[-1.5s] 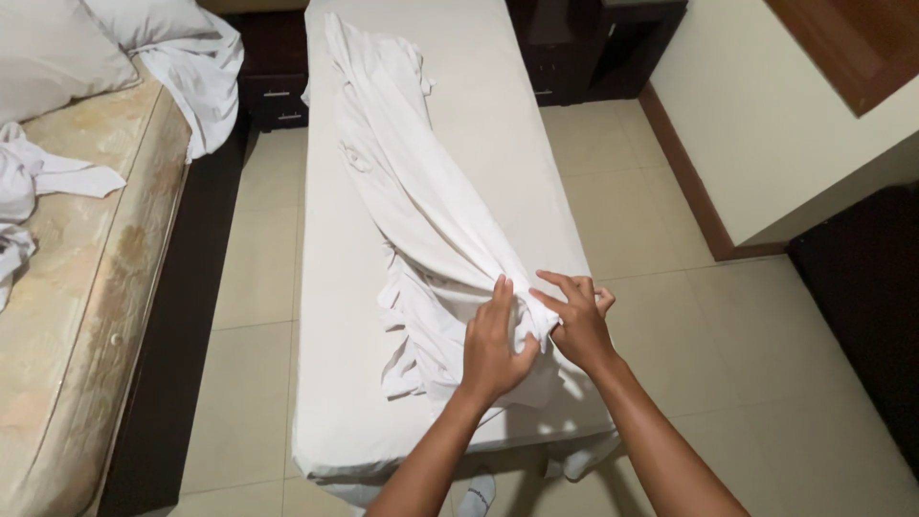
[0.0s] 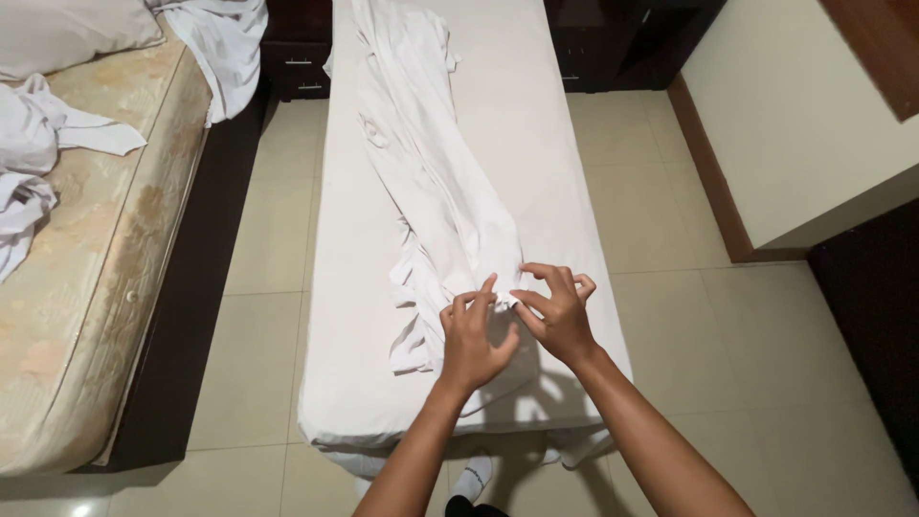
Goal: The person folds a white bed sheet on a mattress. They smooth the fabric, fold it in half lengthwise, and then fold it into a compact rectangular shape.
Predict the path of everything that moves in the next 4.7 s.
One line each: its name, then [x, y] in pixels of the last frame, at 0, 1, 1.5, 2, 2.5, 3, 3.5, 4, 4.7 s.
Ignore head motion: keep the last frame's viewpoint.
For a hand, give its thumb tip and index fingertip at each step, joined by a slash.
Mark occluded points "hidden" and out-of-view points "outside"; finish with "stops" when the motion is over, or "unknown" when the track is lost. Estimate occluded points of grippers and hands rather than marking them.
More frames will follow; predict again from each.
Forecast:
white bed sheet: [442, 198] [455, 194] [440, 170] [437, 170] [431, 168] [419, 180] [413, 179] [419, 203] [457, 214]
left hand: [511, 325]/[499, 279] [450, 327]/[452, 312] [478, 330]/[483, 316] [486, 338]/[458, 291] [408, 320]/[407, 300] [494, 347]/[496, 327] [408, 337]/[409, 309] [507, 371]/[510, 341] [499, 368]/[493, 328]
right hand: [517, 309]/[513, 299] [558, 293]/[558, 287] [503, 337]/[484, 314] [496, 333]/[481, 316] [529, 321]/[518, 306] [507, 356]/[500, 314] [561, 316]/[547, 301] [526, 368]/[503, 339] [588, 413]/[539, 388]

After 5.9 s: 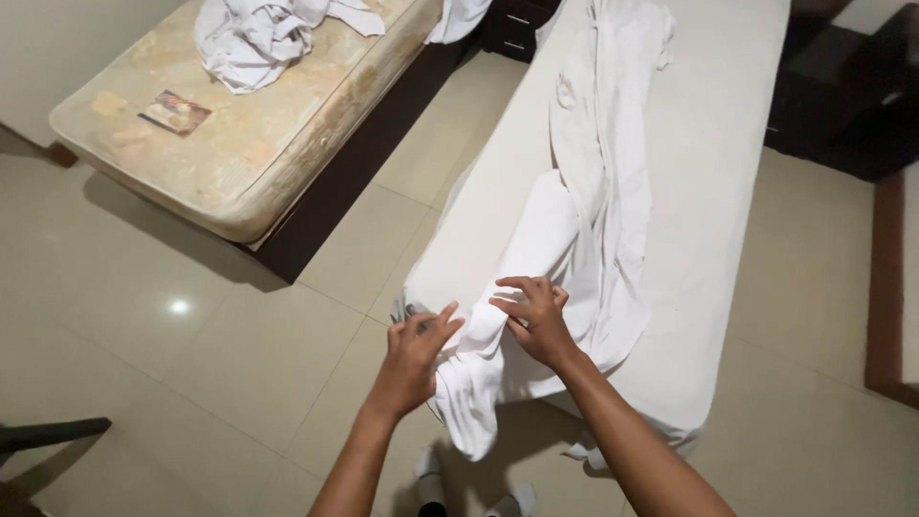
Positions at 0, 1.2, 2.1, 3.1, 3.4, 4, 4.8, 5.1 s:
white bed sheet: [592, 187] [533, 154] [542, 168] [554, 164] [544, 166] [539, 173] [524, 171] [554, 176]
left hand: [439, 358]/[460, 325] [452, 300]/[462, 284] [422, 308]/[422, 276] [445, 343]/[449, 320] [460, 320]/[470, 295] [502, 344]/[507, 301] [477, 332]/[484, 323] [456, 330]/[464, 317]
right hand: [507, 320]/[490, 305] [528, 335]/[507, 317] [439, 307]/[426, 293] [485, 308]/[474, 298] [501, 319]/[490, 303] [527, 339]/[515, 320] [534, 343]/[523, 324] [523, 340]/[514, 330]

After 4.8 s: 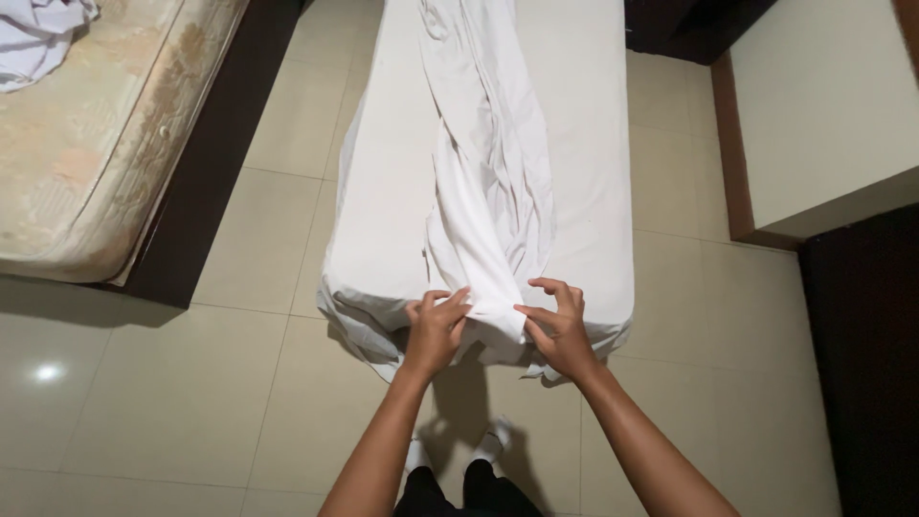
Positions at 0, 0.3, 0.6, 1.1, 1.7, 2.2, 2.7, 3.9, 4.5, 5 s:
white bed sheet: [485, 141] [521, 143] [526, 138] [513, 137] [504, 138] [531, 138] [526, 140] [541, 128] [526, 122] [518, 121]
left hand: [465, 322]/[471, 311] [446, 329]/[453, 314] [475, 342]/[485, 323] [476, 285]/[477, 265] [464, 276]/[470, 265] [481, 318]/[491, 299] [499, 292]/[498, 274] [478, 280]/[482, 263] [481, 282]/[481, 241] [497, 294]/[502, 281]
right hand: [528, 324]/[514, 308] [515, 321]/[503, 313] [501, 303]/[476, 290] [566, 299]/[531, 285] [555, 312]/[526, 300] [499, 296]/[480, 267] [566, 301]/[542, 282] [485, 280]/[477, 257] [534, 270]/[532, 254] [520, 312]/[527, 267]

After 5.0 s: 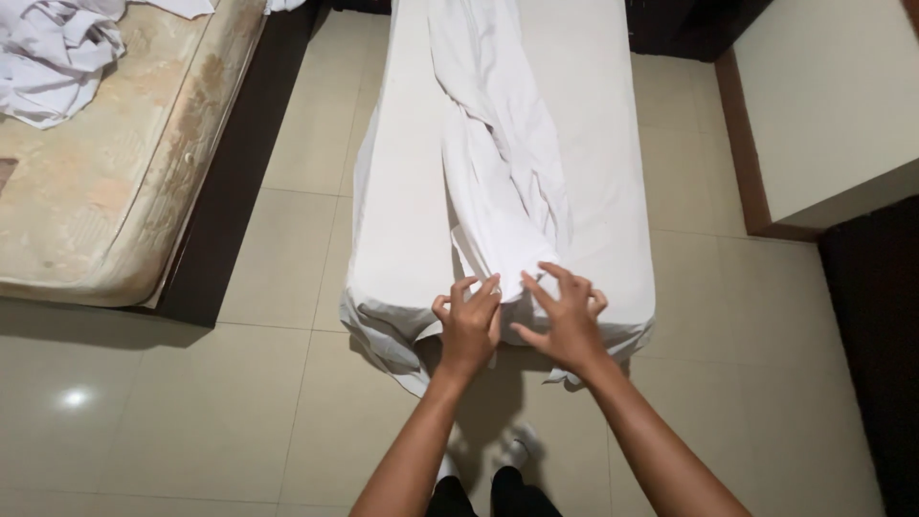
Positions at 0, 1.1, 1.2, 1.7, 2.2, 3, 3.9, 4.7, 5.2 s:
white bed sheet: [500, 141] [484, 153] [487, 154] [506, 141] [494, 141] [442, 159] [364, 175] [448, 192] [448, 192]
left hand: [496, 309]/[500, 296] [459, 301]/[465, 280] [442, 297]/[446, 273] [419, 298]/[426, 274] [404, 289]/[406, 255] [202, 326]/[201, 298] outside [202, 365]/[182, 335] [347, 346]/[329, 312]
right hand: [520, 324]/[522, 279] [549, 315]/[541, 299] [545, 318]/[535, 304] [439, 316]/[441, 270] [453, 299]/[436, 280] [359, 329]/[345, 324] [163, 379]/[150, 373] [333, 345]/[325, 305] [500, 316]/[500, 275]

